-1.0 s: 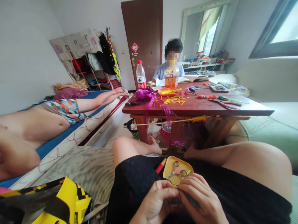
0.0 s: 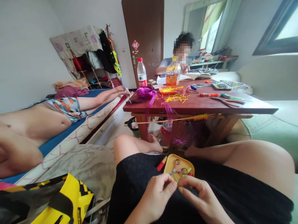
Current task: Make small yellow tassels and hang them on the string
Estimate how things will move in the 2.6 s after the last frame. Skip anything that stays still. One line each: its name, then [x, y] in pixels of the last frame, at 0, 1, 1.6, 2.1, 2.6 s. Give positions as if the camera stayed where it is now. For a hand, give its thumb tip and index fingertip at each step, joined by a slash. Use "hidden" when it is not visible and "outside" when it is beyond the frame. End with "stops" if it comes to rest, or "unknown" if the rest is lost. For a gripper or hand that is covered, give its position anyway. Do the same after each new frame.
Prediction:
small yellow tassel piece: [177, 184] [176, 184] [178, 175] [179, 172] [179, 175]
left hand: [177, 181]/[177, 190] [176, 181]/[175, 194] [185, 182]/[187, 184] [186, 176]/[187, 184] [185, 181]/[184, 190]
right hand: [178, 187]/[179, 192] [175, 187]/[175, 195] [181, 175]/[178, 174] [179, 173]/[179, 177] [180, 174]/[179, 181]

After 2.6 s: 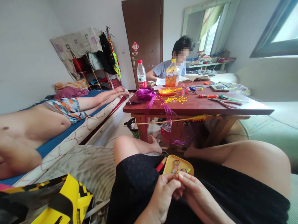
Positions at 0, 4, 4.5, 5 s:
small yellow tassel piece: [177, 175] hidden hidden [178, 191]
left hand: [184, 181]/[183, 190] [91, 88]/[102, 95] [73, 93]/[85, 100] [178, 187]/[178, 197]

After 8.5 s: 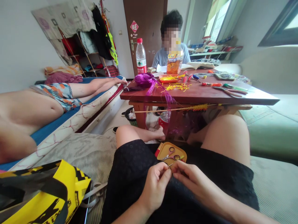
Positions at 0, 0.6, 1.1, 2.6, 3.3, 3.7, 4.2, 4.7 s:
small yellow tassel piece: [170, 167] [171, 166] [171, 167] [175, 172] [175, 173] stops
left hand: [173, 169]/[170, 180] [172, 167]/[169, 179] [171, 167]/[169, 178] [175, 169]/[174, 179] [178, 172]/[173, 181] [178, 174]/[174, 183] [177, 173]/[174, 182] [176, 171]/[171, 181]
right hand: [172, 173]/[174, 180] [173, 173]/[175, 179] [172, 175]/[175, 183] [177, 175]/[176, 176] [178, 176]/[177, 182] [177, 177]/[177, 184] [177, 177]/[178, 186] [176, 178]/[175, 183]

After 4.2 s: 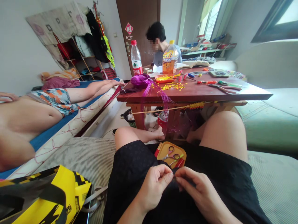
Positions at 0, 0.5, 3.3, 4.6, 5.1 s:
small yellow tassel piece: [174, 175] [173, 175] hidden [174, 175] [168, 169]
left hand: [175, 172]/[173, 181] [174, 170]/[170, 181] [173, 172]/[174, 179] [173, 171]/[171, 184] [166, 162]/[163, 172]

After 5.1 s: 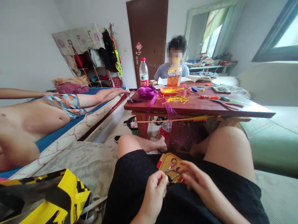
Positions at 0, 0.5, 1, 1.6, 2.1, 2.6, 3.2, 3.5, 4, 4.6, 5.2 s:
small yellow tassel piece: [173, 180] [168, 173] [171, 174] [172, 180] [172, 181] [174, 180] [168, 169] [167, 169] [170, 171] hidden hidden
green-handled metal needle tool: [185, 168] [187, 166] [188, 165] [179, 189] [178, 192] [185, 183] [175, 178] [175, 178] [175, 174] [221, 157] [208, 154]
left hand: [170, 173]/[167, 184] [162, 166]/[160, 176] [162, 167]/[163, 177] [173, 175]/[174, 185] [173, 181]/[172, 187] [168, 180]/[170, 185] [163, 172]/[165, 175] [162, 171]/[165, 175] [168, 176]/[171, 180] [161, 154]/[160, 153] [139, 136]/[138, 132]

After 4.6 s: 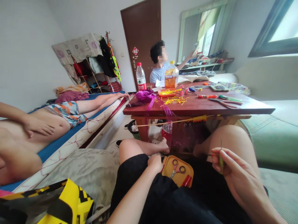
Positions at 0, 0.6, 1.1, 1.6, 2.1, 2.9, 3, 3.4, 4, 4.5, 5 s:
green-handled metal needle tool: [221, 159] [206, 157] [205, 164] [197, 166] [197, 205] [188, 198] [187, 198] [200, 205] [189, 216] [186, 206] [184, 194]
wooden spool of red thread: hidden [134, 146] [191, 193] hidden hidden outside outside outside outside outside outside
left hand: [163, 158]/[161, 156] [139, 141]/[138, 137] [192, 217]/[191, 191] [202, 212]/[200, 221] [193, 211]/[193, 214] outside outside outside outside outside outside
right hand: [218, 152]/[211, 151] [206, 158]/[199, 166] [212, 171]/[201, 170] [200, 175]/[204, 193] [191, 209]/[199, 215] [188, 201]/[195, 215] [186, 200]/[195, 216] [193, 191]/[198, 204] [185, 217]/outside [184, 208]/outside [183, 196]/[192, 210]

